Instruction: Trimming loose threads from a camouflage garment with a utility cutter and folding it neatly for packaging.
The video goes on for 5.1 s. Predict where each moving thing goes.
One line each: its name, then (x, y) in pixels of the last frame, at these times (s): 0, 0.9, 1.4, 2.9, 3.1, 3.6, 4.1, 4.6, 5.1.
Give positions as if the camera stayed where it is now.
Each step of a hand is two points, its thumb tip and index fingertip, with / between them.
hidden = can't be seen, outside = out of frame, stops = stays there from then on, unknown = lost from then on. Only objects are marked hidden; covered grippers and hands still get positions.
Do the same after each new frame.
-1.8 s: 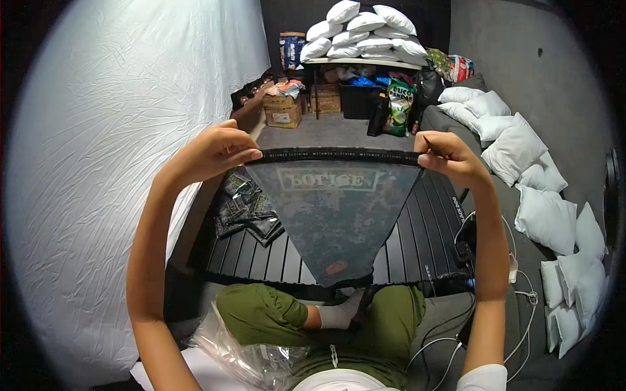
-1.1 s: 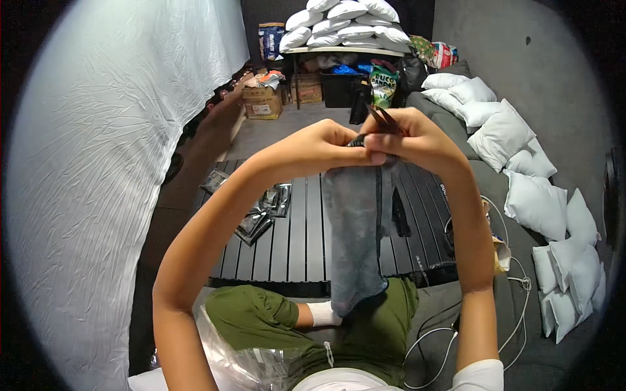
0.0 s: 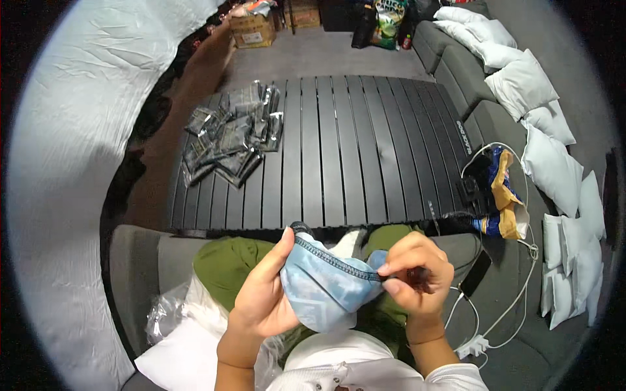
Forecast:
camouflage garment with light blue lining: (328, 279) (334, 281) (332, 300) (381, 214) (397, 228) (340, 174) (340, 164) (345, 185) (358, 185)
red thread snips: (416, 277) hidden hidden (424, 195) stops
left hand: (281, 231)/(321, 241) (277, 254)/(323, 253) (285, 329)/(313, 322) (417, 279)/(403, 283) (416, 289)/(407, 280) (337, 150)/(330, 159) (220, 153)/(211, 167) (291, 201)/(272, 181) (291, 187)/(285, 175)
right hand: (382, 285)/(389, 272) (453, 217)/(455, 216) (396, 328)/(380, 290) (379, 128)/(365, 115) (401, 122)/(387, 112) (337, 137)/(322, 135) (466, 139)/(460, 139) (417, 192)/(422, 188) (414, 196)/(418, 189)

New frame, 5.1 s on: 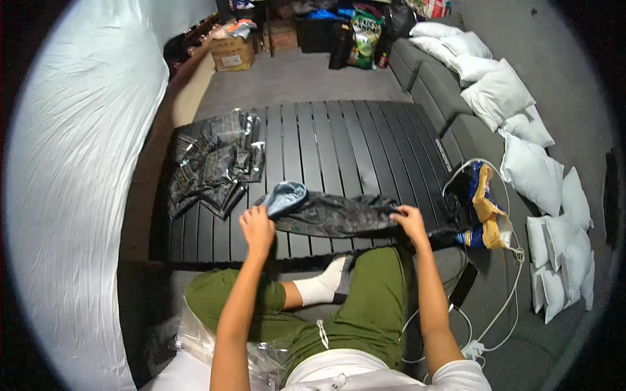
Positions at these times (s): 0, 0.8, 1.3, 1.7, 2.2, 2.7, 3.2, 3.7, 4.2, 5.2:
camouflage garment with light blue lining: (335, 213) (328, 216) (321, 217) (329, 258) (327, 285) (329, 288) (322, 302) (336, 291) (334, 294) (340, 285)
red thread snips: (400, 217) (400, 217) (400, 217) (400, 217) (400, 217) (400, 217) (391, 215) (397, 215) (345, 274) (347, 306)
left hand: (269, 219)/(263, 208) (220, 205)/(232, 207) (205, 206)/(218, 204) (221, 238)/(248, 243) (233, 274)/(268, 276) (254, 312)/(264, 291) (279, 312)/(286, 311) (306, 308)/(307, 297) (316, 316)/(317, 297) (321, 325)/(323, 307)
right hand: (390, 218)/(394, 211) (451, 188)/(446, 180) (445, 200)/(442, 198) (443, 228)/(448, 234) (435, 244)/(439, 249) (415, 249)/(418, 253) (390, 217)/(396, 208) (396, 213)/(392, 214) (350, 287)/(345, 270) (340, 314)/(351, 297)

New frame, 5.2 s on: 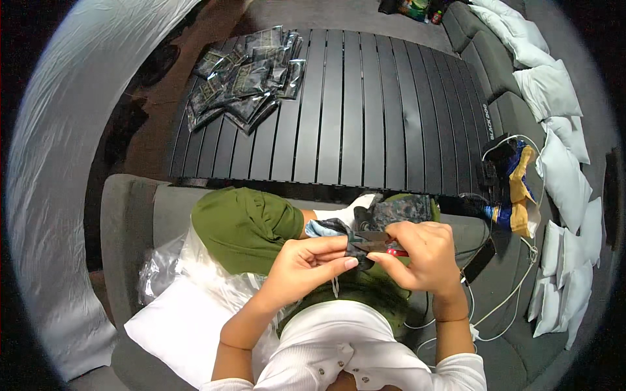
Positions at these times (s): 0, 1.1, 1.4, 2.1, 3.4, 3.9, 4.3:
red thread snips: (389, 246) (395, 245) (385, 246) (387, 247) (385, 249) (409, 242) (392, 251)
right hand: (375, 255)/(393, 237) (380, 254)/(398, 236) (371, 258)/(389, 238) (376, 258)/(393, 241) (375, 260)/(394, 245) (395, 251)/(414, 234) (379, 261)/(398, 242)

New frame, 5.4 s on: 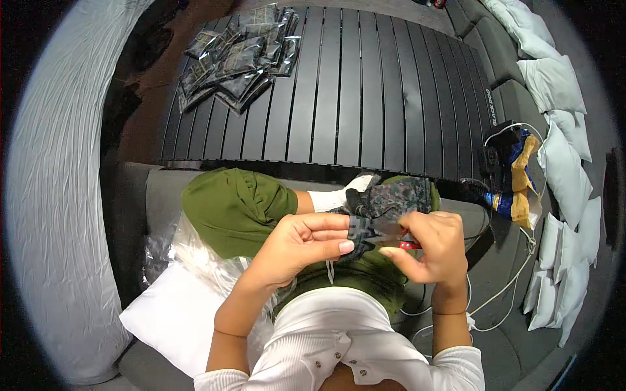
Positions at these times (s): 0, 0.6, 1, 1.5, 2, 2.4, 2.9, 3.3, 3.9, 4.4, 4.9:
red thread snips: (399, 239) (388, 242) (386, 238) (392, 232) (394, 235) (387, 244) (385, 246) (392, 244) (392, 246) (390, 243) (408, 237)
right hand: (384, 249)/(405, 231) (375, 254)/(399, 236) (375, 250)/(399, 234) (381, 247)/(402, 227) (378, 251)/(400, 228) (378, 261)/(398, 234) (378, 262)/(398, 238) (388, 258)/(408, 238) (380, 258)/(402, 236) (380, 256)/(401, 236) (390, 251)/(412, 233)

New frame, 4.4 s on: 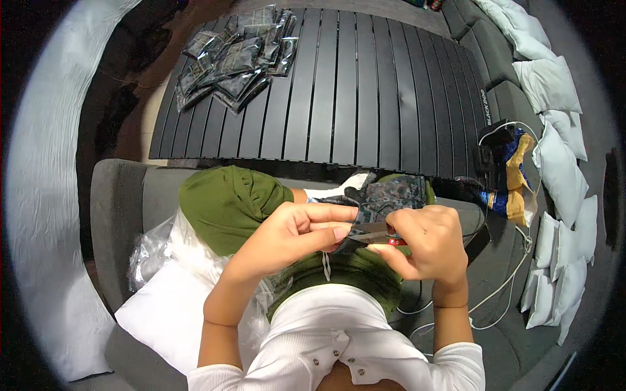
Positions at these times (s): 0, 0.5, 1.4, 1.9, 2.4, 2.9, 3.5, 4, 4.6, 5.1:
red thread snips: (386, 236) (404, 230) (394, 239) (392, 238) (387, 236) (405, 228) (390, 234) (405, 232) (386, 236) (384, 234)
right hand: (376, 249)/(398, 229) (387, 244)/(408, 225) (384, 250)/(407, 233) (380, 253)/(401, 229) (380, 249)/(399, 231) (390, 239)/(410, 221) (381, 245)/(401, 228) (390, 240)/(413, 224) (374, 247)/(397, 229) (374, 246)/(398, 230)

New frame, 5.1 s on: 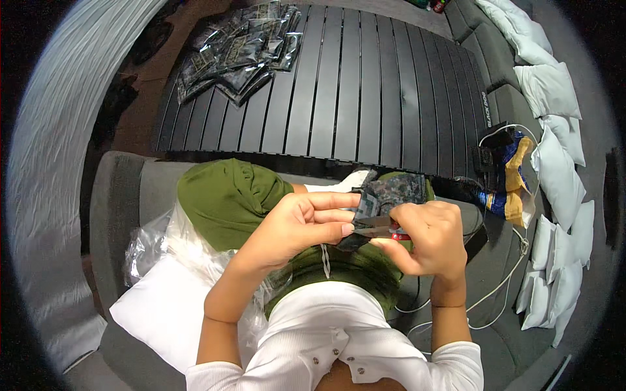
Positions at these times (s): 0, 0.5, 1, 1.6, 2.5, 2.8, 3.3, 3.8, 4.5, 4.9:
camouflage garment with light blue lining: (381, 200) (380, 199) (377, 199) (376, 208) (380, 191) (379, 188) (375, 188) (368, 198) (369, 192) (367, 191)
red thread snips: (388, 230) (387, 227) (405, 220) (439, 198) (370, 216) (364, 215) (364, 214) (380, 213) (378, 214) (375, 213)
left hand: (348, 228)/(358, 200) (350, 228)/(358, 198) (347, 231)/(355, 198) (340, 203)/(345, 178) (332, 213)/(336, 175) (333, 218)/(333, 171) (329, 215)/(329, 165) (344, 226)/(340, 166) (339, 219)/(337, 166) (337, 219)/(335, 166)
right hand: (378, 242)/(403, 226) (378, 238)/(402, 222) (390, 230)/(412, 213) (452, 195)/(430, 202) (355, 225)/(376, 213) (350, 223)/(377, 217) (353, 222)/(381, 219) (366, 223)/(388, 215) stops

